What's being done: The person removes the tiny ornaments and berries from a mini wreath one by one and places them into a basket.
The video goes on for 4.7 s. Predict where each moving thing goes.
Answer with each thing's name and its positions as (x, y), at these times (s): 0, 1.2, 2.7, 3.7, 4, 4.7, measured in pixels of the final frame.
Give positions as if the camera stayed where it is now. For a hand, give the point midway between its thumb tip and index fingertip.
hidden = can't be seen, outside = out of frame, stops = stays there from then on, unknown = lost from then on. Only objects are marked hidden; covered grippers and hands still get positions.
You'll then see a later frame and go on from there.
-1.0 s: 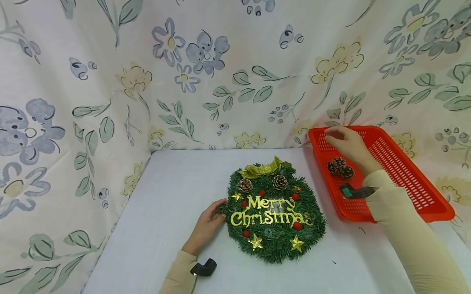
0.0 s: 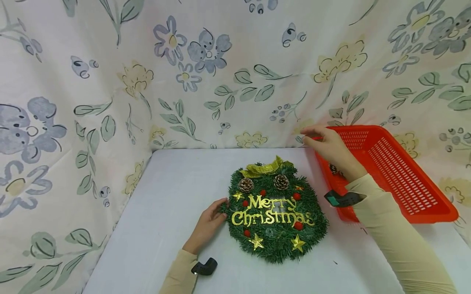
right hand: (302, 135) (289, 145) (283, 164) (281, 169) (280, 171) (277, 176)

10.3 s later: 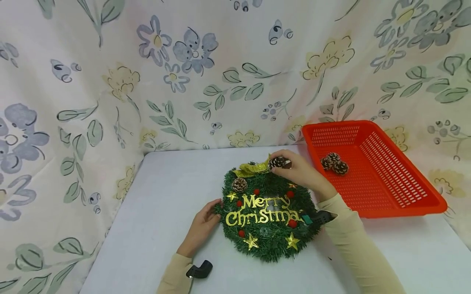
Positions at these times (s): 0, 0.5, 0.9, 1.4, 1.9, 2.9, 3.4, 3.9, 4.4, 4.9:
small white-tipped pine cone: (278, 163) (281, 154) (287, 149) (294, 144) (301, 140) (315, 137) (322, 136) (330, 136) (336, 136) (343, 137)
right hand: (271, 165) (274, 155) (280, 151) (287, 146) (295, 140) (309, 136) (315, 135) (323, 134) (329, 133) (337, 133)

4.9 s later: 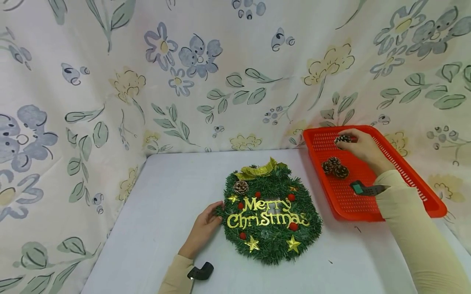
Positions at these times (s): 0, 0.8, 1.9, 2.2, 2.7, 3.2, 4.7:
small white-tipped pine cone: (343, 140) (346, 144) (347, 151) (348, 152) (347, 164) stops
right hand: (338, 137) (341, 142) (343, 149) (344, 150) (344, 153) (343, 149) (313, 127)

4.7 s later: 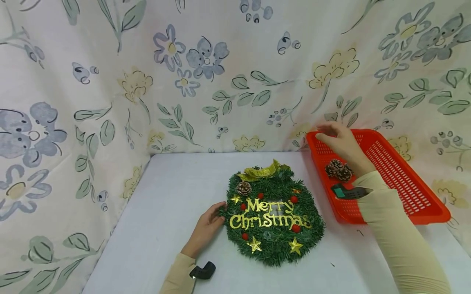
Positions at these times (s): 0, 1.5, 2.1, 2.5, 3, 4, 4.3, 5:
right hand: (317, 129) (280, 137) (273, 138) (266, 141) (259, 146) (246, 159) (243, 165) (241, 174)

